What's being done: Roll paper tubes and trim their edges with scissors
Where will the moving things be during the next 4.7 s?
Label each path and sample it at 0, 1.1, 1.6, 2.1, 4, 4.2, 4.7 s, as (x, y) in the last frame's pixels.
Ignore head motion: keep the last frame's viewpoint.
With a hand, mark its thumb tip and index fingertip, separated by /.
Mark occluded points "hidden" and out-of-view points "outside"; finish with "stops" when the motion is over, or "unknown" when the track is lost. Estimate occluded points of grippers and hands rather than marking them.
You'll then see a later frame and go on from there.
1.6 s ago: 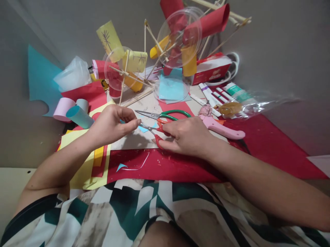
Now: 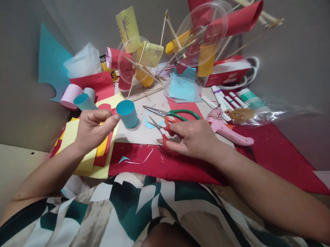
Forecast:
blue paper tube: (127, 114) (127, 114) (127, 114) (130, 106) (196, 64) (193, 70) (161, 87)
small red-handled scissors: (163, 130) (176, 120) (177, 121) (184, 115) (241, 80) (222, 78) (190, 86)
left hand: (119, 116)/(109, 133) (133, 125)/(135, 113) (135, 130)/(122, 88) (136, 103)/(133, 90) (233, 100)/(192, 45) (222, 106)/(186, 36) (137, 96)/(132, 80)
right hand: (163, 137)/(174, 139) (162, 131)/(182, 137) (166, 132)/(185, 137) (166, 127)/(177, 133) (252, 58)/(198, 82) (221, 60)/(177, 79) (176, 70)/(160, 78)

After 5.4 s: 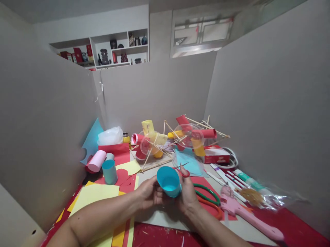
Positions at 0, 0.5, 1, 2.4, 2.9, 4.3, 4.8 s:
blue paper tube: (169, 182) (169, 183) (162, 186) (156, 192) (162, 204) hidden hidden
small red-handled scissors: (184, 170) (178, 170) (175, 169) (195, 180) (189, 191) (187, 194) (183, 195)
left hand: (164, 175)/(169, 186) (162, 175)/(173, 188) stops
right hand: (178, 165)/(177, 178) (171, 169)/(171, 178) (171, 168)/(170, 179) (189, 186)/(198, 204) (181, 200)/(205, 210) (183, 201)/(206, 209) (181, 204)/(199, 211)

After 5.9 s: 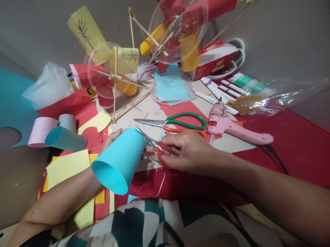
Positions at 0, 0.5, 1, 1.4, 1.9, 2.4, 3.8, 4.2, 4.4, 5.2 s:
blue paper tube: (120, 160) (119, 158) (119, 157) (119, 157) (119, 156) (114, 146) (163, 187) (167, 191) (168, 192) (146, 157)
small red-handled scissors: (157, 145) (156, 144) (157, 144) (158, 145) (158, 144) (161, 137) (168, 131) (176, 128) (179, 128) (222, 109)
right hand: (157, 155)/(176, 157) (157, 154)/(176, 156) (160, 152)/(179, 154) (160, 153)/(178, 155) (161, 151)/(178, 154) (157, 147)/(182, 149) (152, 146)/(170, 151) (159, 140)/(181, 146) (161, 139)/(182, 146) (198, 129)/(179, 124)

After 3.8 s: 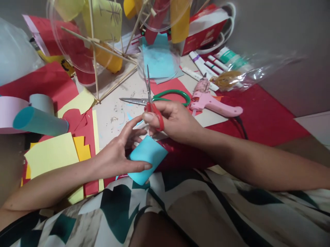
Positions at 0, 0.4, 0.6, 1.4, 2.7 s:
blue paper tube: (147, 158) (150, 161) (151, 162) (130, 133) (133, 148)
small red-handled scissors: (150, 103) (158, 98) (161, 97) (203, 69) (156, 94)
left hand: (153, 168)/(145, 115) (152, 183)/(152, 126) (148, 182)/(155, 132) (117, 131)/(136, 111) (120, 123)/(130, 123)
right hand: (134, 118)/(153, 125) (140, 109)/(163, 119) (142, 107)/(164, 118) (177, 90)/(162, 95) (136, 116)/(148, 113)

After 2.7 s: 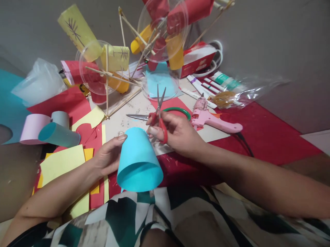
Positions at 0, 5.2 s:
blue paper tube: (139, 161) (114, 155)
small red-handled scissors: (158, 115) (153, 137)
left hand: (128, 138)/(136, 138) (109, 132)/(131, 145)
right hand: (141, 133)/(152, 129) (144, 155)/(176, 143)

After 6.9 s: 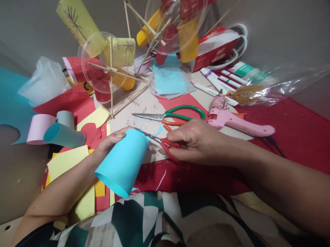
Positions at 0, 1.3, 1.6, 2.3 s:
blue paper tube: (123, 162) (117, 138) (116, 130) (114, 110)
small red-handled scissors: (161, 141) (162, 129) (162, 123) hidden
left hand: (124, 134)/(142, 134) (116, 119)/(137, 120) unknown
right hand: (167, 148)/(188, 148) (161, 139)/(179, 141) (156, 135)/(178, 138) unknown

